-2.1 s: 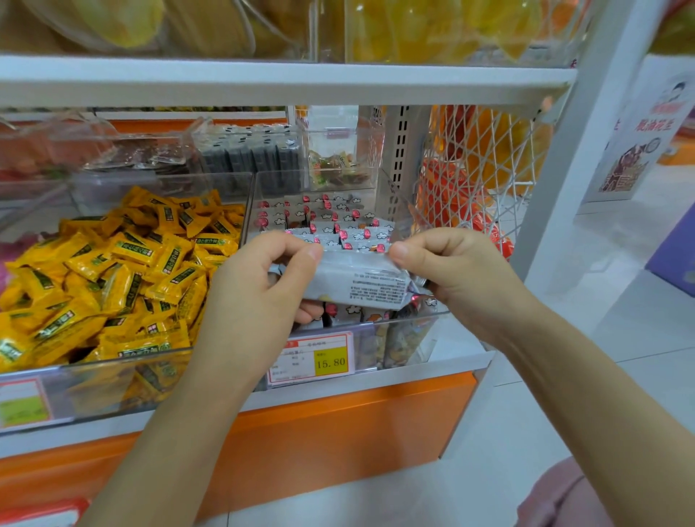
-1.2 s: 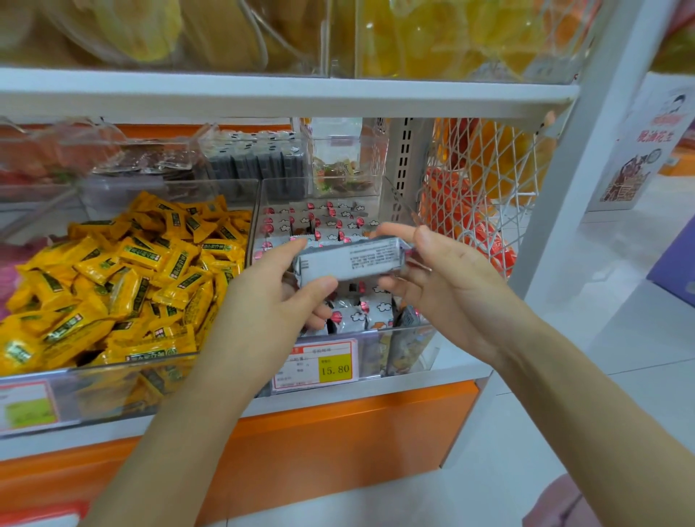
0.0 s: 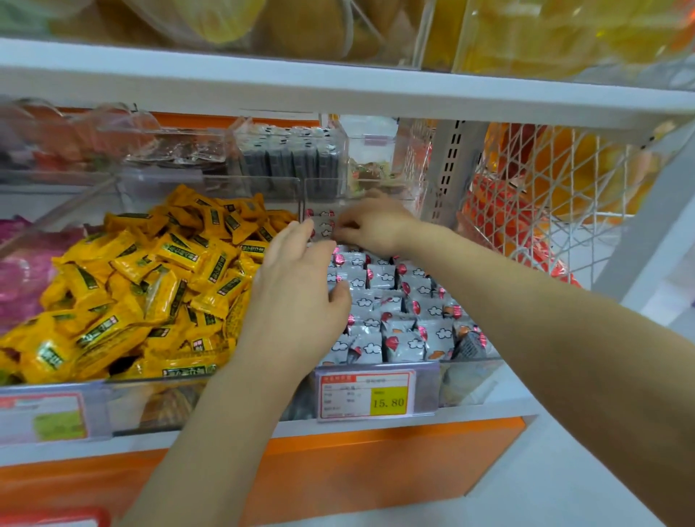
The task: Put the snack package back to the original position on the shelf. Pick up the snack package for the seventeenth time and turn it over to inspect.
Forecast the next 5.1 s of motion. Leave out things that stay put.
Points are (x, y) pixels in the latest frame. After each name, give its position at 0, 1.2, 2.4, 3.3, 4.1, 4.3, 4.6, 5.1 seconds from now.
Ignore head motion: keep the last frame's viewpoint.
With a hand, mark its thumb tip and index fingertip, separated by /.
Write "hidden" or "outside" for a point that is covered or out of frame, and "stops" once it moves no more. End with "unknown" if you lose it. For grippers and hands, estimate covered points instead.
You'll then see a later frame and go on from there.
silver cartoon snack package: hidden (452, 258) (454, 269) (441, 294) (445, 311) (457, 300) (434, 300) (450, 292)
left hand: (341, 270)/(332, 224) (399, 263)/(374, 227) (385, 252)/(390, 278) (400, 278)/(409, 256) (410, 272)/(396, 305) (444, 295)/(431, 258) (404, 266)/(393, 283) (423, 286)/(416, 245)
right hand: (330, 230)/(340, 237) (509, 240)/(521, 261) (522, 261)/(502, 265) (480, 288)/(477, 270) (476, 281)/(478, 300) (490, 271)/(490, 299) (473, 282)/(459, 273) (506, 266)/(466, 292)

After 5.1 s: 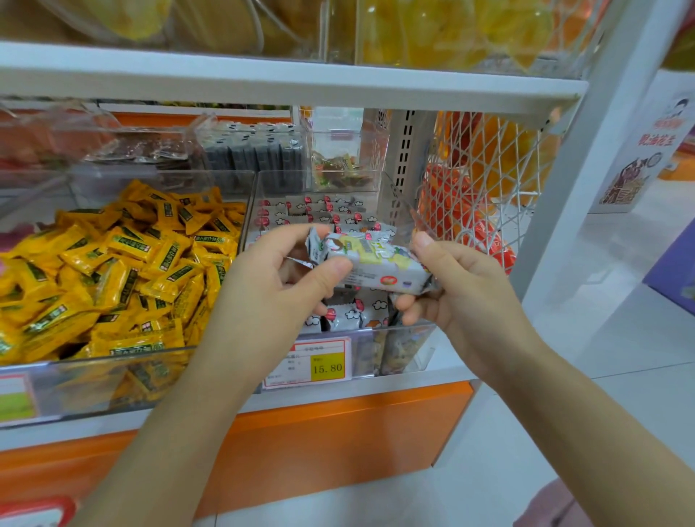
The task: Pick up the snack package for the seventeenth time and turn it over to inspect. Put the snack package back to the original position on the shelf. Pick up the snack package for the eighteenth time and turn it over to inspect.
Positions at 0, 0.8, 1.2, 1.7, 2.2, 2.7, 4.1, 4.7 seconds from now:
silver cartoon snack package: (371, 262) (357, 243) (324, 173) hidden hidden hidden hidden hidden
silver cartoon snack package: hidden hidden hidden hidden hidden (336, 204) (375, 250) (366, 268)
left hand: (344, 257)/(337, 221) (337, 245)/(324, 198) (304, 245)/(284, 208) (298, 254)/(288, 230) (297, 252)/(291, 230) (296, 244)/(288, 216) (316, 260)/(326, 250) (326, 259)/(330, 224)
right hand: (417, 236)/(393, 264) (391, 222)/(381, 229) (335, 158)/(337, 162) (295, 201)/(287, 204) (294, 185)/(296, 189) (378, 180)/(381, 184) (443, 250)/(439, 218) (405, 272)/(399, 235)

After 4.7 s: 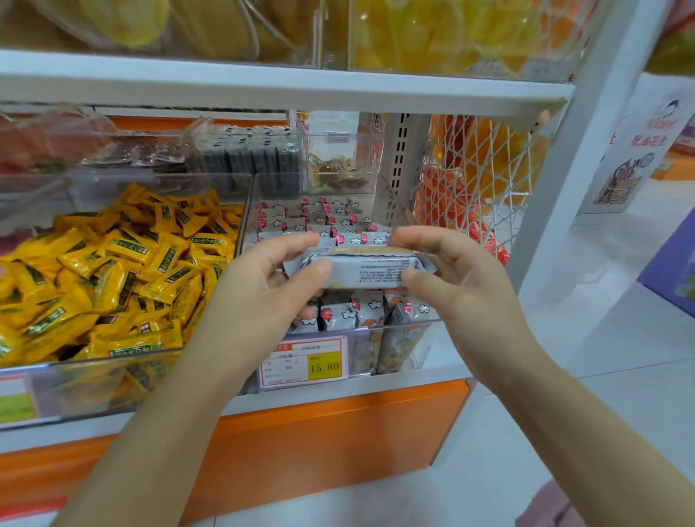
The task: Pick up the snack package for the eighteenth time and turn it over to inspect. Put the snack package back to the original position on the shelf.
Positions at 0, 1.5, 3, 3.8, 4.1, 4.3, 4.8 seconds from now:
silver cartoon snack package: (361, 268) (356, 271) (349, 164) hidden hidden hidden hidden
left hand: (321, 259)/(325, 225) (332, 247)/(333, 242) (331, 207)/(310, 199) (340, 226)/(308, 203) (343, 245)/(309, 216) (345, 269)/(315, 236) (333, 313)/(317, 254)
right hand: (399, 272)/(393, 235) (387, 256)/(387, 249) (364, 159)/(367, 146) (290, 185)/(293, 172) (322, 166)/(300, 170) (350, 192)/(323, 191) (333, 310)/(334, 299)

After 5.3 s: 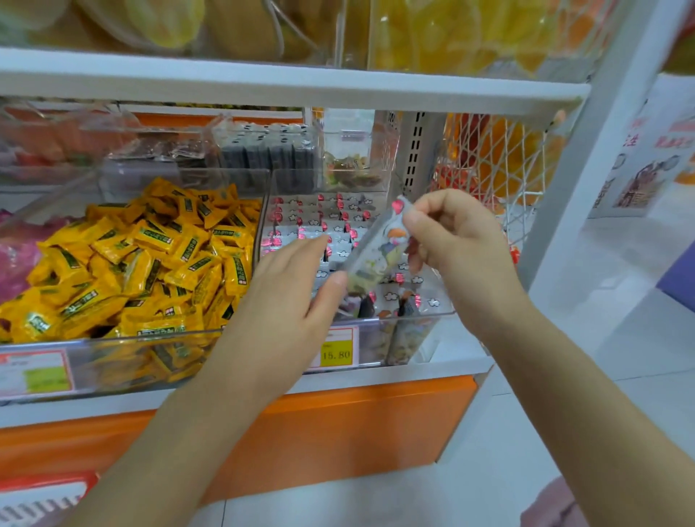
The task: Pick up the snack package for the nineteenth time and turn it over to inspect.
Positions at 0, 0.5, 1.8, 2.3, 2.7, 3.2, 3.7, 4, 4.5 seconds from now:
silver cartoon snack package: (375, 255) (365, 235) (362, 251) (372, 267) (372, 275) (371, 273) (373, 256) (381, 258) (373, 253)
left hand: (342, 268)/(333, 217) (303, 229)/(322, 240) (319, 247)/(326, 206) (344, 261)/(347, 245) (351, 260)/(338, 271) (341, 252)/(342, 257) (357, 268)/(341, 217) (345, 257)/(353, 249) (348, 272)/(349, 210)
right hand: (406, 212)/(410, 224) (422, 228)/(411, 233) (403, 253)/(409, 241) (401, 239)/(399, 251) (392, 241)/(394, 254) (394, 241)/(398, 261) (401, 234)/(395, 236) (416, 215)/(397, 250) (409, 235)/(401, 240)

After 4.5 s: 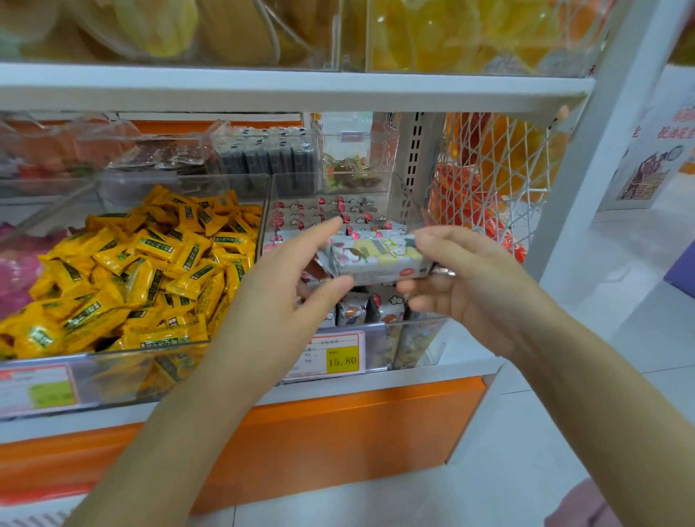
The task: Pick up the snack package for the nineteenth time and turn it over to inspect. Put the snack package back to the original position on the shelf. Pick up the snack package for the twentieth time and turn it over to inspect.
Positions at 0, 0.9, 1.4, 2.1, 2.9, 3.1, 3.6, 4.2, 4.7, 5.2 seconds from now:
silver cartoon snack package: (377, 256) (362, 297) (352, 313) stops
silver cartoon snack package: hidden hidden (345, 279) (398, 244) (343, 239) (349, 233) (361, 243) (364, 259) (362, 276) (370, 276)
left hand: (352, 277)/(352, 213) (324, 296)/(333, 292) (327, 288)/(337, 281) (340, 298)/(345, 296) (269, 219)/(292, 235) (274, 226)/(292, 234) (296, 250)/(319, 227) (331, 269)/(339, 226) (333, 254)/(332, 270) (334, 255)/(340, 251)
right hand: (413, 236)/(405, 242) (358, 292)/(362, 264) (357, 258)/(347, 255) (453, 200)/(445, 214) (408, 248)/(395, 232) (415, 249)/(400, 224) (410, 246)/(403, 219) (396, 244)/(385, 234) (386, 249)/(386, 259) (401, 249)/(386, 257)

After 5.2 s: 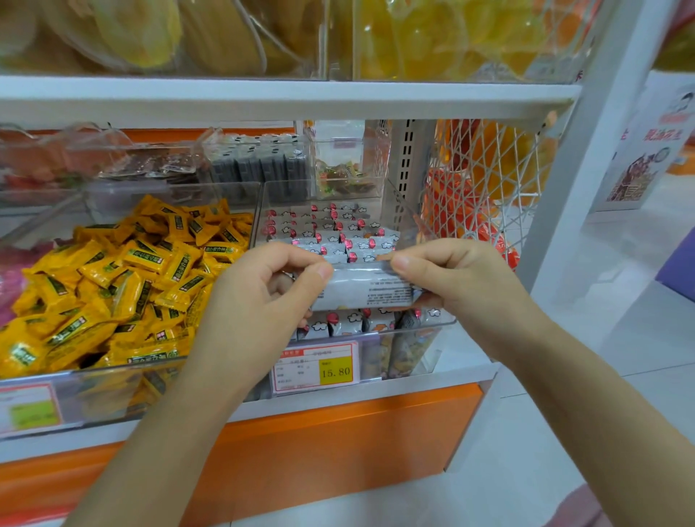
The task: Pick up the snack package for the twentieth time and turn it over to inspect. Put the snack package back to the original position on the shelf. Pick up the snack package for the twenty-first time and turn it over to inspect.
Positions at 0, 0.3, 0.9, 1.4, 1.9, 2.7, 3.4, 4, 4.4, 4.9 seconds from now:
silver cartoon snack package: (362, 287) (349, 260) (377, 263) (365, 269) (334, 296) (343, 302) hidden hidden hidden hidden
silver cartoon snack package: hidden hidden hidden hidden hidden (336, 281) (369, 226) (361, 246) (365, 244) (359, 258)
left hand: (325, 265)/(331, 261) (326, 271)/(330, 238) (342, 315)/(347, 303) (334, 313)/(338, 313) (308, 300)/(310, 300) (302, 291)/(311, 283) (330, 267)/(326, 239) (321, 262)/(314, 234) (303, 256)/(317, 240) (299, 251)/(305, 214)
right hand: (393, 258)/(378, 266) (404, 250)/(382, 235) (398, 241)/(389, 227) (362, 255)/(374, 241) (346, 288)/(334, 302) (330, 266)/(331, 254) (424, 191)/(415, 198) (418, 217)/(416, 242) (425, 211)/(404, 235) (412, 239)/(403, 234)

